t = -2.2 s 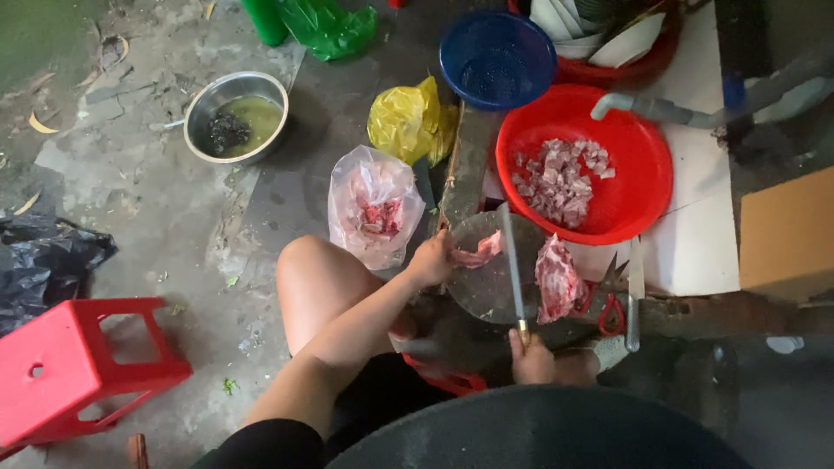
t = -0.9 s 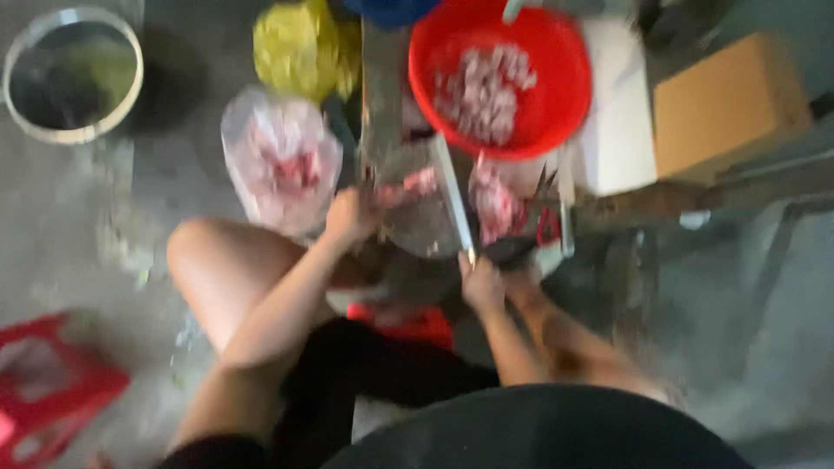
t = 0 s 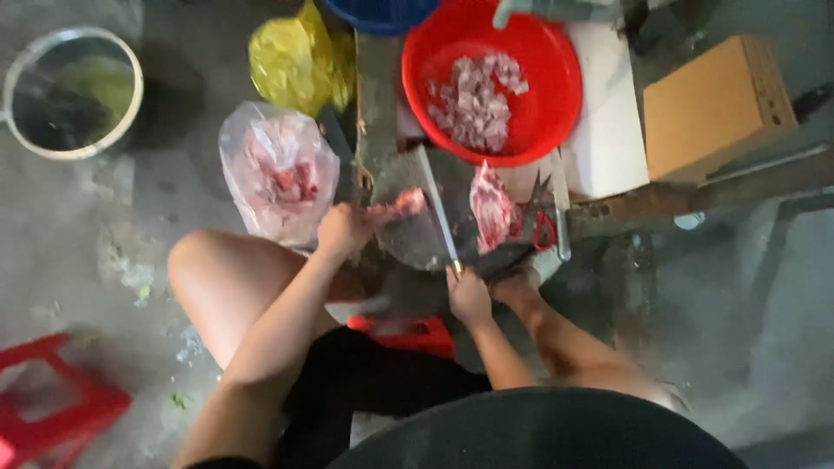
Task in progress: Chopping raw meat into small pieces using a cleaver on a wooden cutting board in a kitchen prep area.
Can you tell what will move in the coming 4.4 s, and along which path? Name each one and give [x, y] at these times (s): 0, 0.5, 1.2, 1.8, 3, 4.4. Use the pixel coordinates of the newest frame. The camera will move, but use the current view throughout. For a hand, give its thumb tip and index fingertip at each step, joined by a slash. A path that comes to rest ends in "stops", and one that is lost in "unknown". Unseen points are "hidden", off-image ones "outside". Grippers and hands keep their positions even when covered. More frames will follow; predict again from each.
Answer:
steel cleaver with wooden handle: [438, 211] [466, 198] [429, 217] [449, 192] [481, 149] [692, 248]
left hand: [372, 212]/[363, 216] [374, 204]/[369, 205] [382, 210]/[371, 222] [376, 224]/[367, 225] [384, 211]/[379, 216] [395, 213]/[386, 208]
right hand: [448, 261]/[461, 271] [472, 260]/[484, 277] [449, 270]/[464, 279] [459, 246]/[465, 264] [490, 249]/[501, 260] [512, 231]/[505, 235]

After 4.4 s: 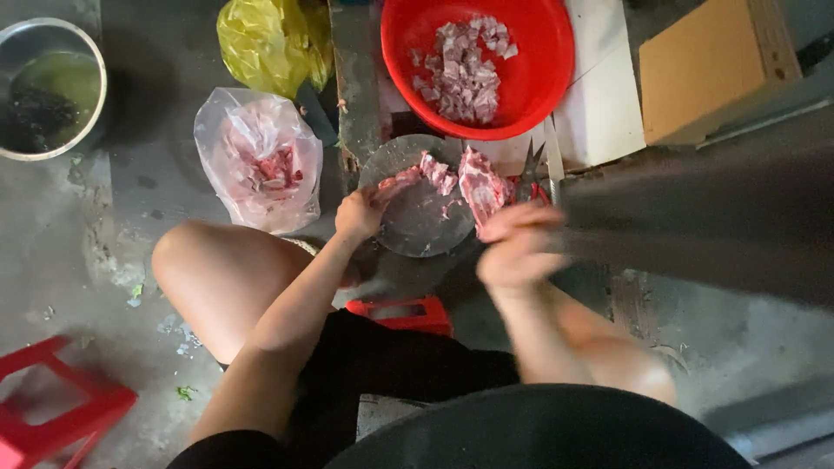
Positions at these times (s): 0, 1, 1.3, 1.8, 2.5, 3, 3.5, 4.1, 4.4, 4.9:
steel cleaver with wooden handle: [697, 221] [758, 226] [410, 201] [438, 193] [710, 175] [423, 209] [441, 181] [470, 102] [730, 291] [419, 211]
long strip of raw rib meat: [396, 182] [393, 180] [379, 196] [393, 188] [389, 182] [388, 202] [401, 182] [383, 194] [386, 198] [376, 199]
left hand: [386, 199]/[377, 195] [375, 207]/[389, 194] [384, 194]/[377, 196] [387, 194]/[391, 187] [386, 208]/[369, 184] [385, 208]/[374, 193] [387, 211]/[382, 195] stops
right hand: [508, 213]/[502, 217] [714, 266]/[666, 213] [436, 247]/[456, 254] [458, 256]/[475, 268] [565, 240]/[550, 243] [441, 258]/[460, 258] [457, 259]/[472, 273] [472, 224]/[485, 229] [604, 265]/[603, 232] [448, 270]/[469, 278]

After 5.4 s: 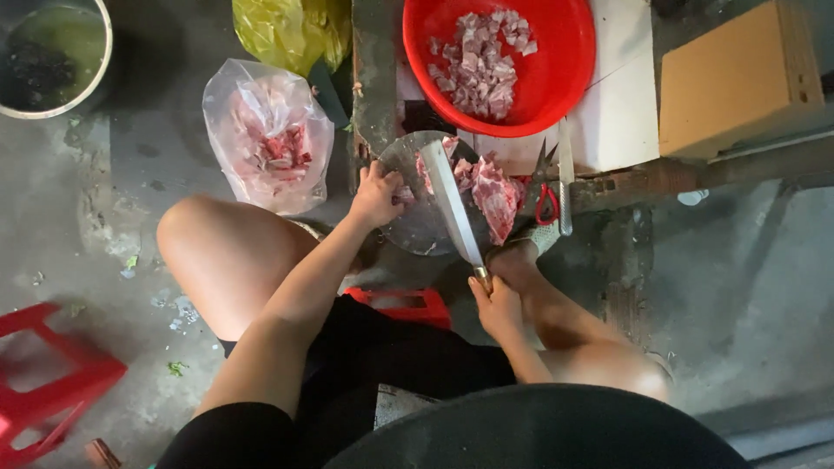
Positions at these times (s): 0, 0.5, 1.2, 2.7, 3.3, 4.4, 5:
steel cleaver with wooden handle: [451, 206] [424, 199] [644, 232] [536, 196] [548, 191] [544, 197] [561, 202]
triangular slab of raw rib meat: [496, 198] [496, 198] [496, 198] [496, 198] [496, 198] [496, 198] [512, 205]
handful of chopped meat chunks: [455, 169] [455, 169] [455, 169] [480, 162] [525, 150] [498, 155] hidden
left hand: [406, 207]/[398, 187] [400, 200]/[399, 187] [405, 211]/[395, 199] [468, 180]/[464, 165] [452, 168]/[444, 143] [452, 169]/[444, 167] [498, 200]/[484, 191]
right hand: [469, 278]/[484, 295] [447, 263]/[463, 261] [493, 251]/[502, 249] [522, 266]/[518, 287] [529, 263]/[529, 284] [527, 266]/[522, 291] [538, 268]/[531, 285]

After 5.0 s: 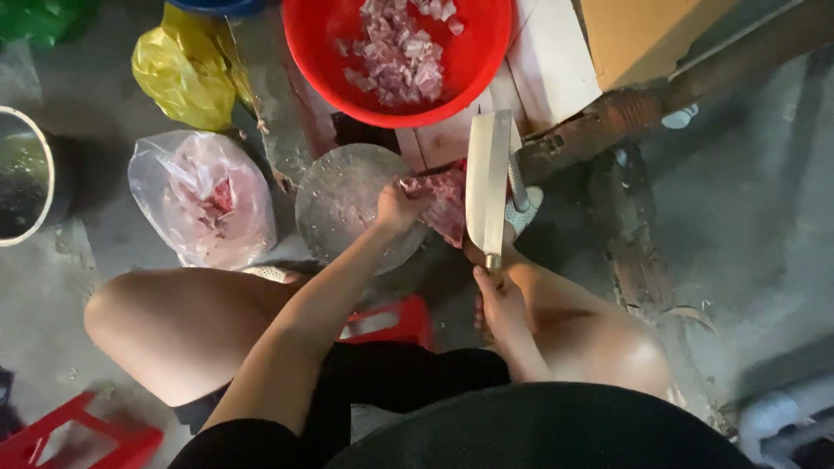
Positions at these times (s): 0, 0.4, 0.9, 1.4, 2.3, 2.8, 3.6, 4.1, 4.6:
steel cleaver with wooden handle: [487, 186] [471, 187] [395, 219] [391, 237] [379, 212] [392, 203] [383, 232] [378, 204] [348, 192]
triangular slab of raw rib meat: [443, 202] [372, 180] [350, 167] [358, 202] [352, 182] [357, 206] [345, 178] [358, 195] [368, 210]
left hand: [433, 198]/[419, 192] [363, 166]/[352, 148] [365, 221]/[355, 198] [364, 215]/[359, 204] [367, 226]/[361, 221] [353, 177]/[349, 176] [369, 222]/[359, 206] [359, 202]/[352, 184] [352, 214]/[346, 193]
right hand: [474, 269]/[482, 283] [467, 272]/[478, 284] [426, 297]/[447, 308] [424, 329]/[447, 341] [445, 233]/[465, 232] [450, 265]/[464, 269] [406, 312]/[434, 312] [414, 301]/[439, 304] [374, 275]/[394, 278]

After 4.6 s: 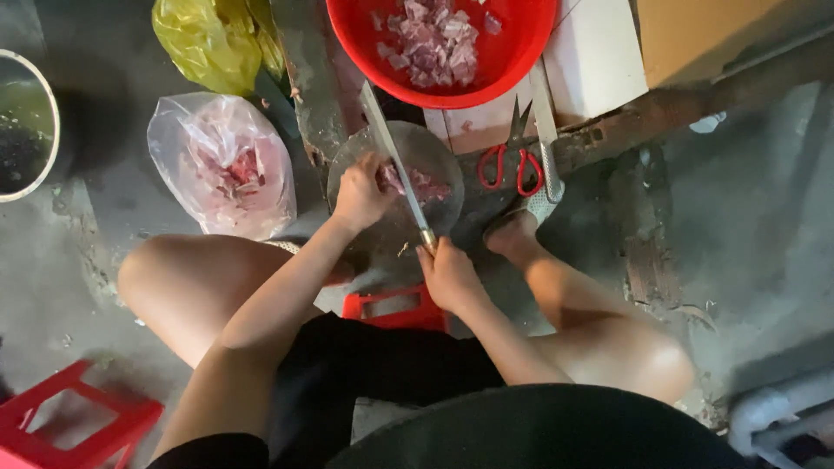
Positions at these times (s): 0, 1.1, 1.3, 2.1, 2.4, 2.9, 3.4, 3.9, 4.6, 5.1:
steel cleaver with wooden handle: [396, 163] [394, 167] [392, 184] [391, 201] [390, 171] [398, 145] [502, 219] [383, 153] [486, 81] [397, 182]
triangular slab of raw rib meat: [414, 182] [387, 189] [371, 223] [334, 260] [355, 218] [371, 215] [355, 222] [386, 225] stops
short strip of raw rib meat: hidden hidden hidden hidden hidden [371, 175] [368, 184] [377, 188] [365, 178] [357, 190]
left hand: [395, 186]/[391, 164] [352, 180]/[350, 176] [382, 205]/[374, 195] [380, 214]/[372, 205] [396, 211]/[396, 204] [390, 214]/[383, 208] [385, 220]/[381, 217] [390, 214]/[383, 228] [347, 205]/[340, 200] [343, 209]/[338, 210]
right hand: [418, 248]/[434, 254] [420, 234]/[436, 243] [421, 254]/[439, 264] [426, 258]/[432, 266] [422, 251]/[437, 255] [427, 239]/[441, 253] [445, 288]/[424, 245] [404, 223]/[420, 232] [449, 232]/[449, 249] [429, 249]/[445, 252]

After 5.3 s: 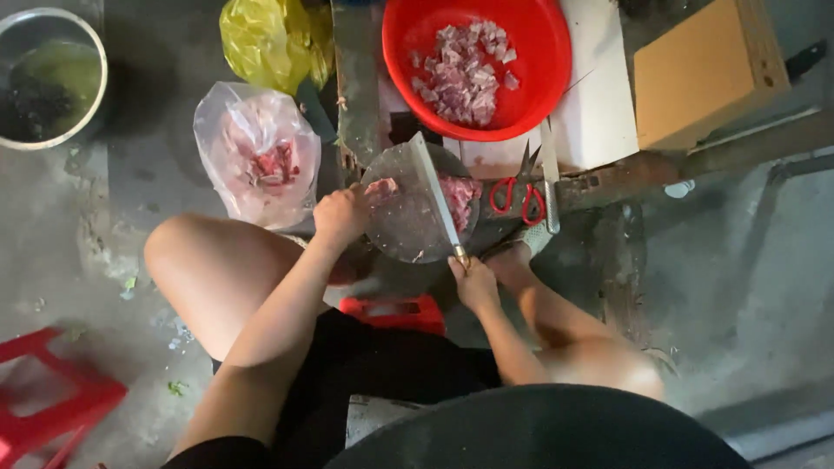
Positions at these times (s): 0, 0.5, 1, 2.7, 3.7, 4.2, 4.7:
steel cleaver with wooden handle: [435, 193] [579, 180] [439, 195] [417, 203] [753, 313] [412, 211] [542, 193]
short strip of raw rib meat: [379, 190] [397, 187] [388, 190] [391, 201] [404, 190] [394, 206] [416, 185]
left hand: [371, 201]/[357, 201] [384, 209]/[374, 207] [382, 200]/[365, 202] [395, 199]/[386, 197] [392, 215]/[391, 200] [399, 221]/[389, 208] [427, 229]/[433, 166]
right hand: [449, 255]/[463, 268] [463, 246]/[469, 253] [454, 261]/[469, 277] [443, 259]/[456, 268] [607, 281]/[599, 243] [436, 261]/[453, 271] [522, 277]/[520, 309]

